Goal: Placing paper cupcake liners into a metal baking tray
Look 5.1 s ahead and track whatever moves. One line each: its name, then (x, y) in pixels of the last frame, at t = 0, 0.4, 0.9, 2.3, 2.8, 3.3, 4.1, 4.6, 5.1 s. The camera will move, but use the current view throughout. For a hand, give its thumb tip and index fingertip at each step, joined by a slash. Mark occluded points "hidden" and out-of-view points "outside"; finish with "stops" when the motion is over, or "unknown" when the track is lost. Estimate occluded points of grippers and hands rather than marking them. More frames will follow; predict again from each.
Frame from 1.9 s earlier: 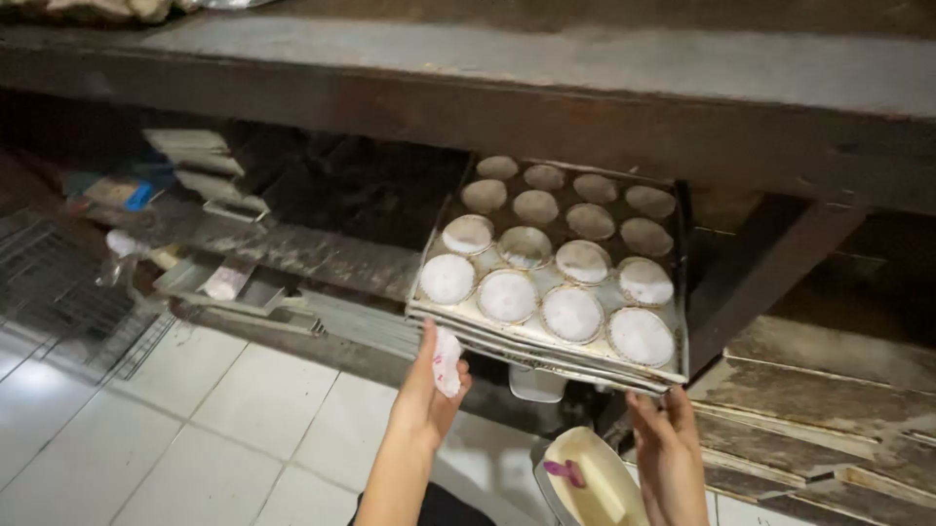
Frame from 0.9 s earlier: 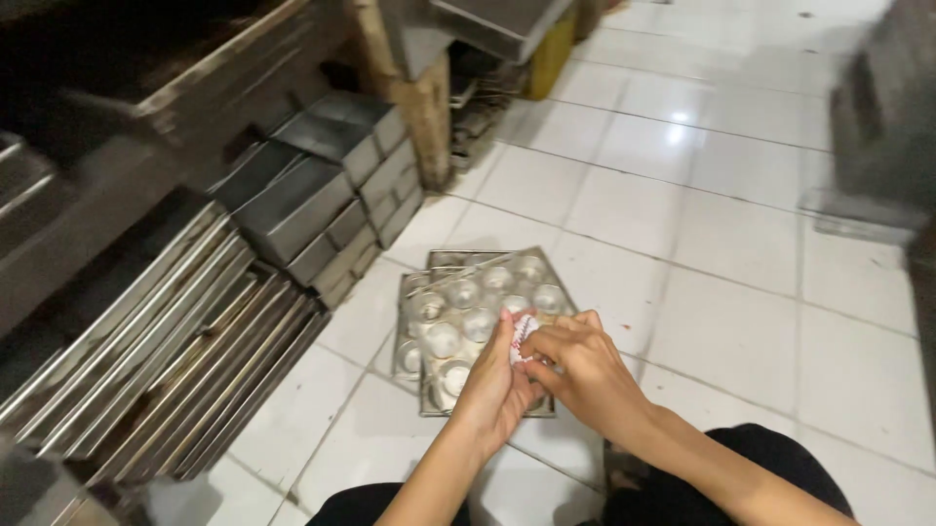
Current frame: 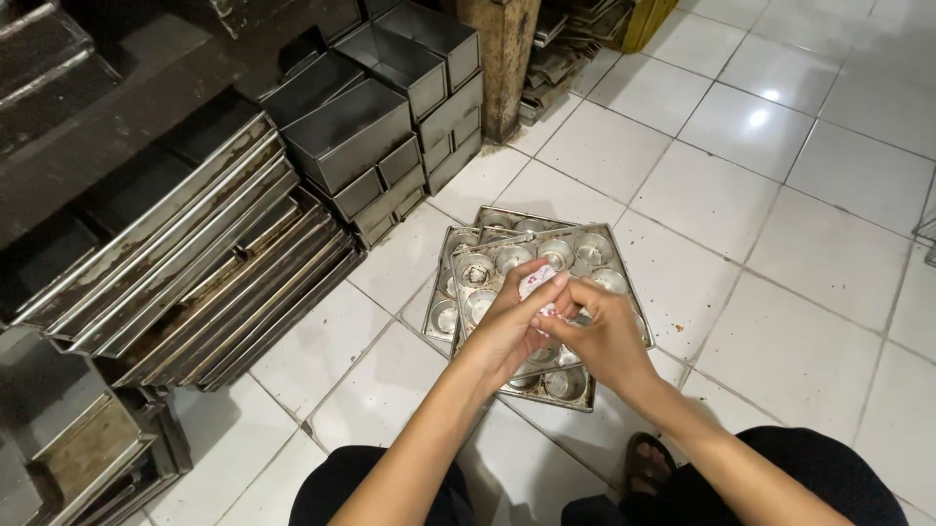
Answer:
stack of floral paper liners: (540, 294) (535, 300) (470, 284) (510, 307) (516, 318) (520, 332) (464, 294) (458, 305) (492, 306)
floral paper cupcake liner: hidden hidden (550, 284) hidden hidden hidden (481, 365) stops
floral paper cupcake liner: hidden hidden hidden hidden hidden hidden (541, 280) (539, 347) (537, 360)
left hand: (559, 274)/(543, 262) (545, 269)/(536, 269) (467, 251)/(471, 266) (519, 288)/(500, 286) (523, 296)/(509, 279) (535, 318)/(518, 282) (479, 274)/(434, 278) (460, 275)/(437, 290) (483, 274)/(480, 274)
right hand: (536, 325)/(553, 324) (536, 329)/(547, 327) (565, 300)/(566, 296) (518, 337)/(523, 333) (510, 350)/(516, 326) (508, 361)/(517, 344) (550, 296)/(551, 286) (547, 374)/(533, 358) (552, 303)/(548, 300)

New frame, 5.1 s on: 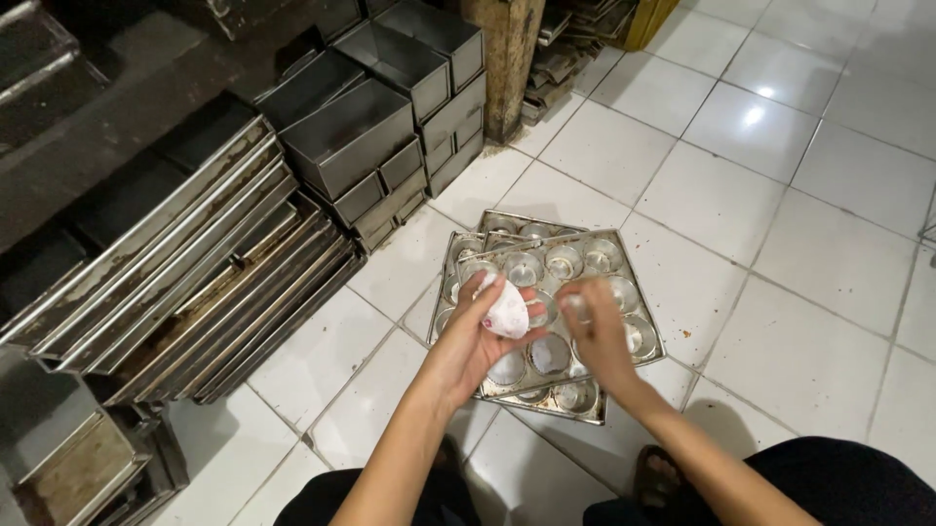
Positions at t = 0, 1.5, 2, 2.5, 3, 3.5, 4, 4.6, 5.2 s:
stack of floral paper liners: (503, 307) (514, 318) (440, 301) (467, 308) (504, 300) (541, 329) (526, 326) (460, 298) (474, 311)
floral paper cupcake liner: hidden (553, 312) (495, 318) (496, 328) stops
floral paper cupcake liner: hidden hidden hidden hidden hidden hidden hidden (552, 261) (539, 317)
left hand: (495, 274)/(489, 273) (548, 324)/(496, 276) (449, 274)/(407, 293) (455, 275)/(446, 291) (485, 263)/(480, 264) (543, 303)/(525, 270) (547, 324)/(509, 269) (478, 282)/(428, 277) (465, 278)/(449, 289)
right hand: (561, 303)/(557, 299) (566, 323)/(549, 314) (503, 329)/(501, 332) (527, 371)/(500, 345) (534, 317)/(519, 286) (524, 363)/(516, 335) (539, 346)/(532, 334) (550, 279)/(550, 267) (543, 351)/(528, 326)

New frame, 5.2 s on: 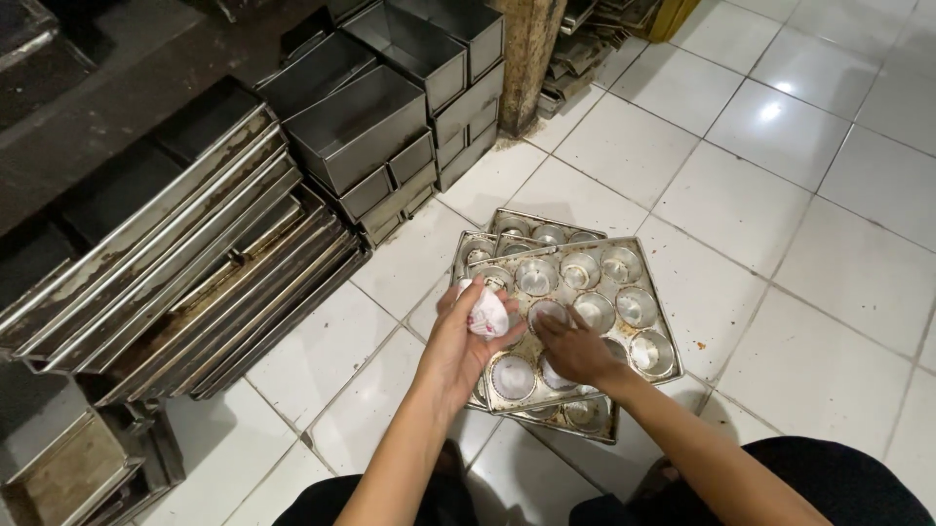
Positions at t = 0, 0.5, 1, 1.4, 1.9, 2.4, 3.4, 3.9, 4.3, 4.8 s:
stack of floral paper liners: (486, 311) (521, 324) (491, 308) (516, 322) (537, 348) (520, 327) (440, 282) (528, 323) (534, 322) (526, 307)
left hand: (478, 278)/(459, 288) (528, 305)/(495, 282) (490, 280)/(458, 278) (519, 301)/(492, 278) (538, 338)/(533, 286) (537, 329)/(513, 271) (424, 255)/(425, 260) (524, 316)/(515, 260) (532, 319)/(524, 277) (540, 310)/(522, 263)
right hand: (550, 352)/(535, 325) (520, 352)/(521, 336) (552, 359)/(550, 348) (541, 302)/(541, 297) (514, 378)/(532, 358) (535, 347)/(534, 338) (502, 316)/(490, 305) (516, 344)/(519, 337) (515, 349)/(526, 335) (541, 315)/(539, 310)

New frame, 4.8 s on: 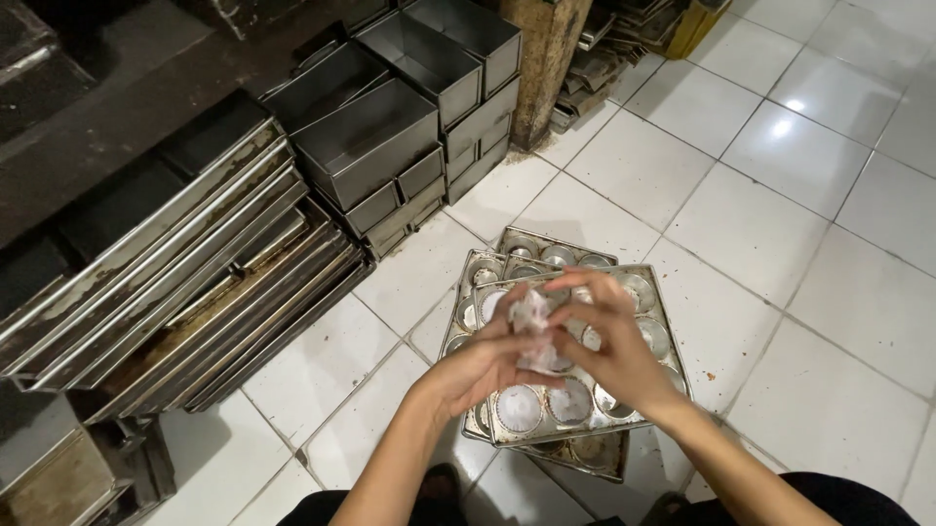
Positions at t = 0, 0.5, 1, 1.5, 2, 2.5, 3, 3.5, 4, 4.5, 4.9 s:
stack of floral paper liners: (534, 330) (519, 320) (491, 325) (513, 337) (564, 398) (570, 422) (567, 420) (562, 410) (562, 395) (573, 415) (561, 387)
floral paper cupcake liner: hidden (533, 314) (566, 273) (541, 298) stops
left hand: (549, 336)/(532, 283) (537, 315)/(523, 280) (476, 293)/(487, 303) (484, 303)/(535, 309) (557, 364)/(540, 312) (578, 406)/(573, 329) (575, 437)/(577, 335) (576, 419)/(551, 322) (573, 403)/(547, 321) (579, 414)/(561, 330) (592, 403)/(541, 317)
right hand: (550, 339)/(548, 334) (547, 322)/(551, 310) (567, 285)/(570, 280) (544, 350)/(521, 326) (559, 412)/(547, 404) (553, 449)/(541, 422) (551, 452)/(554, 434) (565, 425)/(556, 420) (560, 421)/(561, 413) (571, 427)/(563, 411) (580, 416)/(578, 408)

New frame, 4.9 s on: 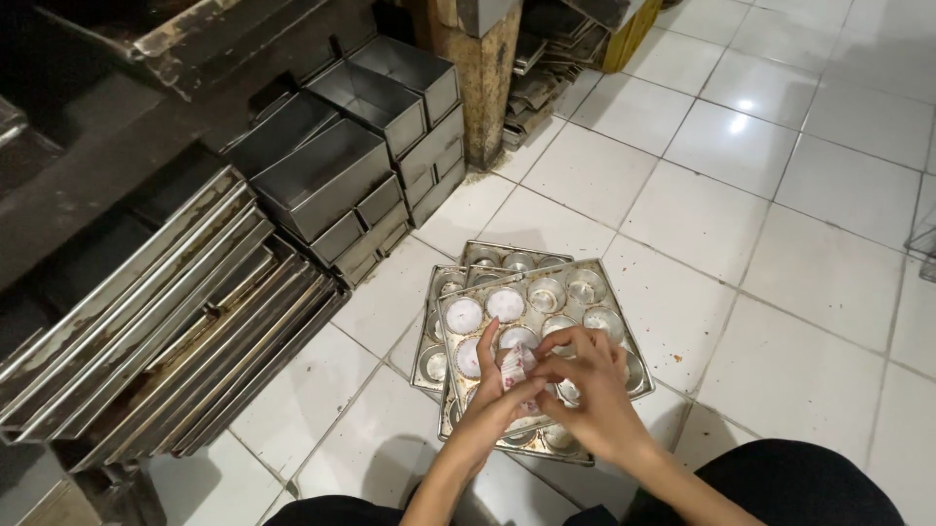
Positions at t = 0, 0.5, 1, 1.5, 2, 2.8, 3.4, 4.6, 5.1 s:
stack of floral paper liners: (518, 377) (538, 366) (522, 376) (545, 403) (536, 388) (526, 376) (525, 388) (536, 394) (550, 397)
floral paper cupcake liner: hidden (558, 364) (584, 366) (564, 370) (549, 365) (571, 369) (570, 382) stops
floral paper cupcake liner: hidden hidden hidden hidden hidden hidden (588, 339) hidden (617, 370)
left hand: (544, 386)/(495, 316) (556, 367)/(513, 306) (525, 346)/(529, 340) (560, 365)/(567, 352) (543, 358)/(541, 343) (524, 351)/(518, 339) (534, 356)/(526, 345) (530, 369)/(521, 339) (558, 390)/(541, 330)
right hand: (538, 402)/(535, 395) (573, 374)/(560, 364) (600, 354)/(606, 372) (562, 385)/(569, 391) (565, 384)/(561, 376) (564, 402)/(563, 388) (585, 356)/(584, 360) (583, 350)/(589, 335) (533, 423)/(542, 419)

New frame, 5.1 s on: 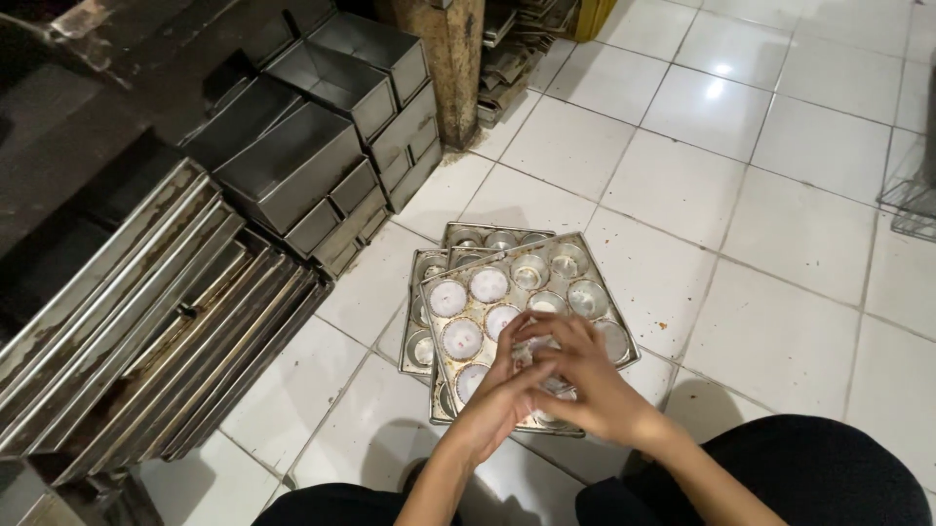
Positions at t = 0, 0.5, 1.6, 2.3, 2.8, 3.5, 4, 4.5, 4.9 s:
stack of floral paper liners: (544, 373) (547, 402) (496, 372) (511, 397) (499, 376) (474, 361) (516, 363) (529, 367) (538, 389)
floral paper cupcake liner: hidden hidden (584, 352) (577, 371) (589, 335) (544, 313) (547, 321) stops
left hand: (551, 366)/(534, 305) (539, 380)/(559, 353) (504, 345)/(507, 334) (555, 387)/(545, 386) (529, 350)/(534, 341) (448, 330)/(471, 323) (499, 340)/(501, 309) (529, 348)/(537, 308) (527, 373)/(526, 311)
right hand: (527, 399)/(536, 395) (527, 410)/(541, 398) (570, 365)/(568, 360) (601, 370)/(594, 353) (605, 337)/(590, 315) (538, 343)/(540, 319) (551, 350)/(550, 347) (516, 392)/(515, 372) (515, 402)/(524, 391)

